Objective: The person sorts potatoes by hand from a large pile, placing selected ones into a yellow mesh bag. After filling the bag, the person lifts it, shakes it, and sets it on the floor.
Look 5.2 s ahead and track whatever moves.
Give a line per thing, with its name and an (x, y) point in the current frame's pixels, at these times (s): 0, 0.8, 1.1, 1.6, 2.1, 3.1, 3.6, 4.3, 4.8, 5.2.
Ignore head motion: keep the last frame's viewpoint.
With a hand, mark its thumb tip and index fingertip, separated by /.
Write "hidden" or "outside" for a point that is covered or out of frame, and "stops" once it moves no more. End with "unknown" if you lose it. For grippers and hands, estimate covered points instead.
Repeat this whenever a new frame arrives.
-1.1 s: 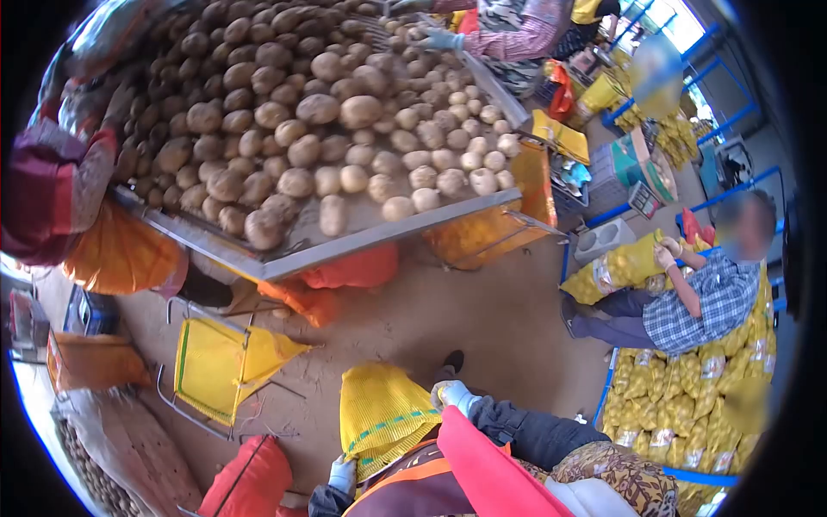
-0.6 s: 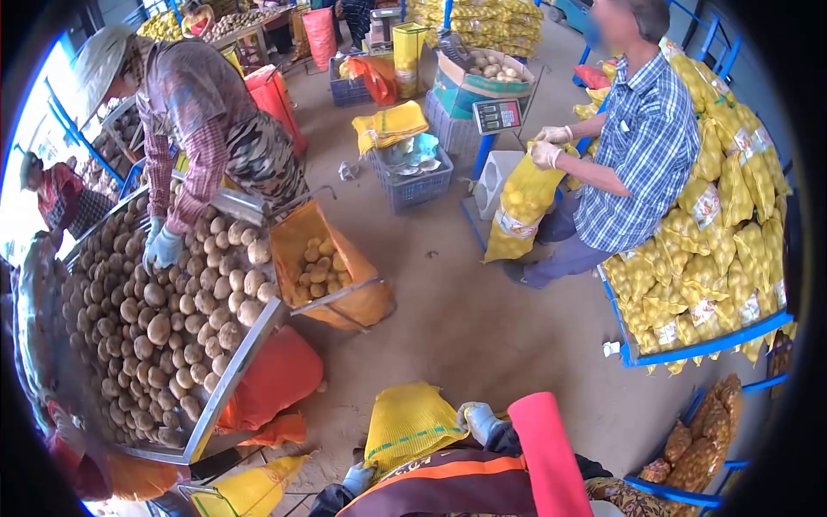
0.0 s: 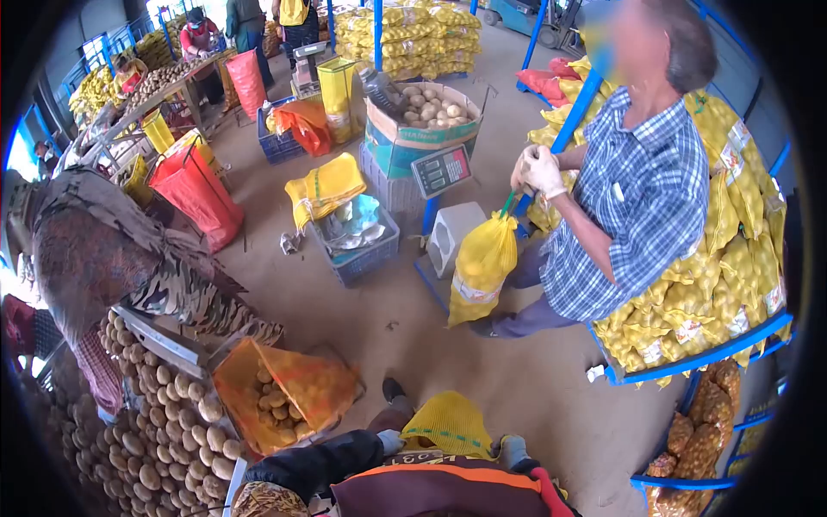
yellow mesh bag with green stripe: (447, 428) (390, 303) (383, 277) (362, 251) stops
oval brown potato: hidden hidden hidden hidden hidden hidden hidden (137, 484) outside hidden
left hand: (410, 444)/(404, 446) (363, 315)/(365, 324) (357, 288)/(358, 292) (336, 269)/(328, 267) (373, 377)/(371, 379) unknown
right hand: (497, 444)/(493, 449) (430, 259)/(429, 264) (414, 238)/(414, 243) (412, 204)/(412, 207) (431, 301)/(431, 303) outside outside (144, 493)/(130, 471) unknown

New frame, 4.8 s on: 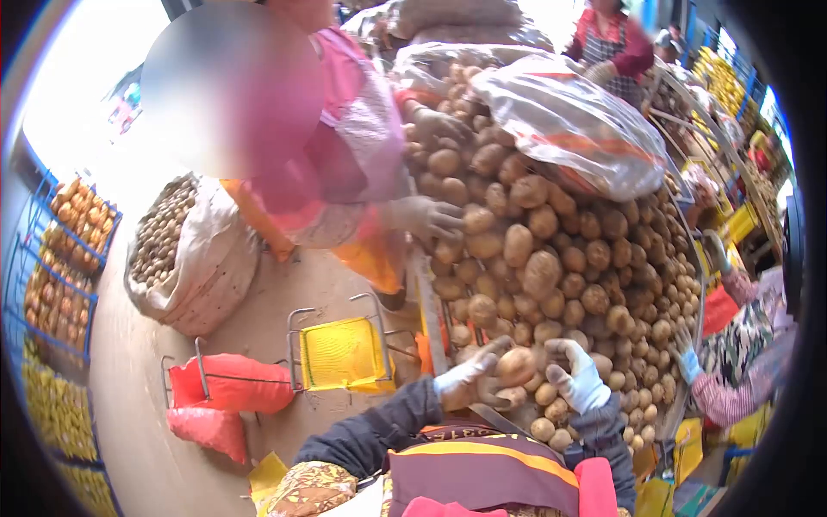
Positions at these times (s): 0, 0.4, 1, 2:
oval brown potato: (514, 366) (224, 288) hidden hidden
left hand: (492, 352)/(511, 346) (203, 305)/(222, 288) (479, 346)/(491, 308) (588, 363)/(608, 338)
right hand: (546, 371)/(550, 348) (553, 361)/(556, 353) (579, 373)/(593, 356) (586, 380)/(606, 349)

